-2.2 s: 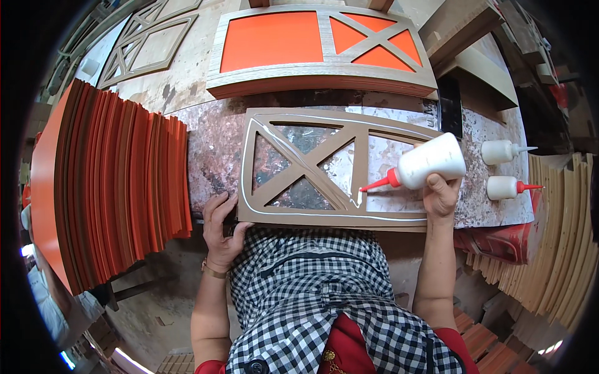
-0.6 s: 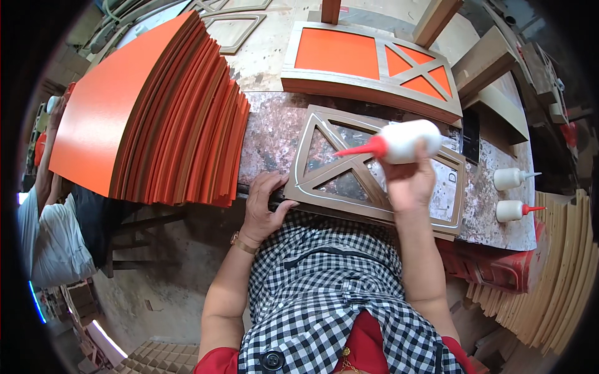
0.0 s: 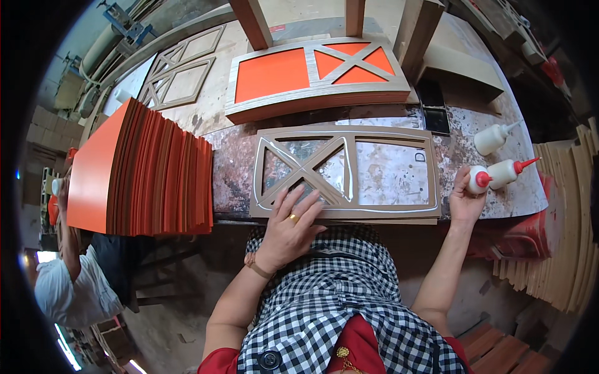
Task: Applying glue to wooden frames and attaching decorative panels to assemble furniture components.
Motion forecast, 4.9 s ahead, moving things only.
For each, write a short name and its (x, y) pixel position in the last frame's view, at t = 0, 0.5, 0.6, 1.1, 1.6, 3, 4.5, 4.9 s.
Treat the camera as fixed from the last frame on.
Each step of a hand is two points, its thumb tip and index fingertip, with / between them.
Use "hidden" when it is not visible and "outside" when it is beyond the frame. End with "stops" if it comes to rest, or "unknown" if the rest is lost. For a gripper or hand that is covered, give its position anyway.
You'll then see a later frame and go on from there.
orange rectangular panel: (95, 173) (95, 173) (95, 173) (95, 173) (95, 173) (94, 167) (309, 70) (311, 75)
left hand: (318, 227)/(318, 205) (366, 230)/(375, 207) (377, 228)/(387, 205) (384, 222)/(387, 204) (142, 231)/(116, 214) (53, 201)/(59, 208) (247, 106)/(225, 102) (253, 113)/(227, 105)
right hand: (484, 182)/(471, 169) (482, 190)/(466, 178) (482, 196)/(468, 183) (483, 214)/(474, 204) (480, 193)/(469, 185) (143, 149)/(149, 123) (387, 67)/(397, 66) (349, 80)/(367, 67)

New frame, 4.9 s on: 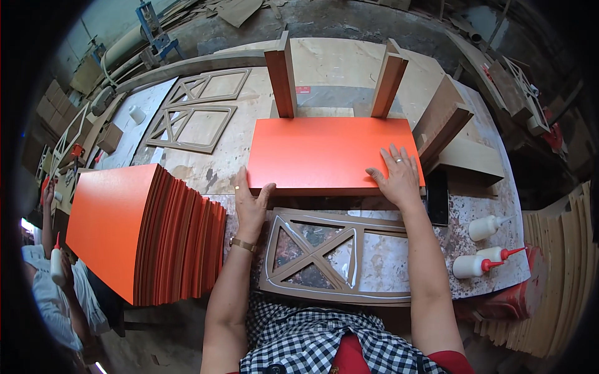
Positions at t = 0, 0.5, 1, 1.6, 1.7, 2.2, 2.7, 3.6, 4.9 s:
wooden frame with X brace: (356, 257) (356, 257) (356, 257) (356, 257) (356, 257) (356, 257) (356, 257) (356, 257) (371, 156)
left hand: (273, 185)/(248, 169) (281, 187)/(258, 166) (273, 168)/(253, 159) (255, 339)/(263, 323) (177, 338)/(178, 326) (59, 233)/(56, 225) (62, 228)/(58, 211) (264, 330)/(263, 317) (436, 269)/(445, 165)
right hand: (369, 168)/(386, 153) (367, 172)/(386, 155) (382, 163)/(391, 150) (392, 153)/(392, 144) (402, 151)/(402, 144) (398, 152)/(399, 144) (398, 152)/(400, 144) (456, 249)/(447, 236) (365, 232)/(382, 188)

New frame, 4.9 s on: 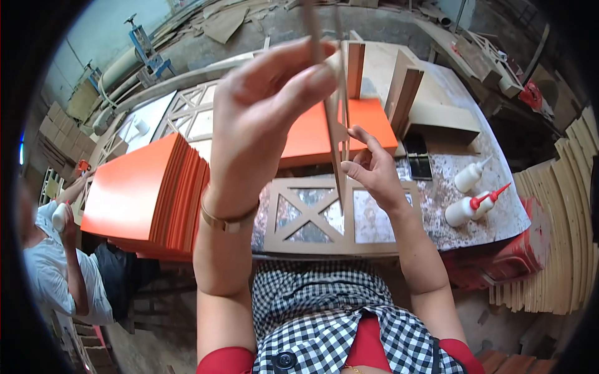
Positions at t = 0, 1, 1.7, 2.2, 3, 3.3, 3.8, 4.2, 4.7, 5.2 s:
wooden frame with X brace: (335, 108) (317, 129) (320, 125) (319, 130) (319, 127) stops
crumpled white cloth: hidden hidden hidden hidden (115, 190) (115, 190) (115, 190) (120, 202) (180, 189) (433, 279)
left hand: (331, 79)/(331, 52) (233, 163)/(214, 156) (247, 157)/(239, 147) unknown
right hand: (343, 168)/(352, 135) (362, 123)/(354, 120) (360, 122)/(360, 116) (356, 127)/(358, 119) (361, 121)/(361, 120) (354, 124)/(362, 114) (317, 113)/(324, 102) (302, 116)/(309, 105) (309, 119)/(292, 118) (432, 281)/(428, 269)

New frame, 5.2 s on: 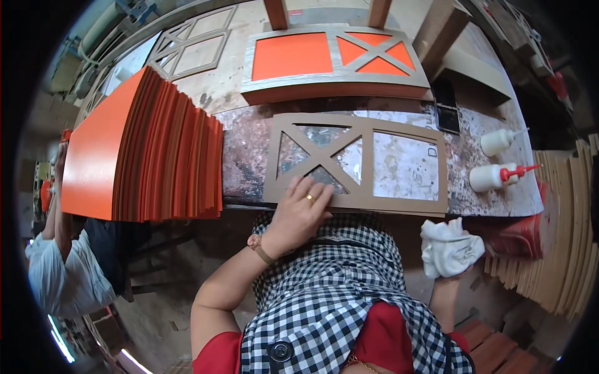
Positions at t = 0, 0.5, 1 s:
wooden frame with X brace: (367, 163) (373, 154) (372, 131)
crumpled white cloth: (449, 248) (388, 244) (346, 161)
left hand: (327, 211)/(331, 190) (324, 187)/(327, 174) (341, 134)/(333, 134)
right hand: (450, 251)/(446, 236) (393, 261)/(395, 239) (347, 177)/(348, 158)

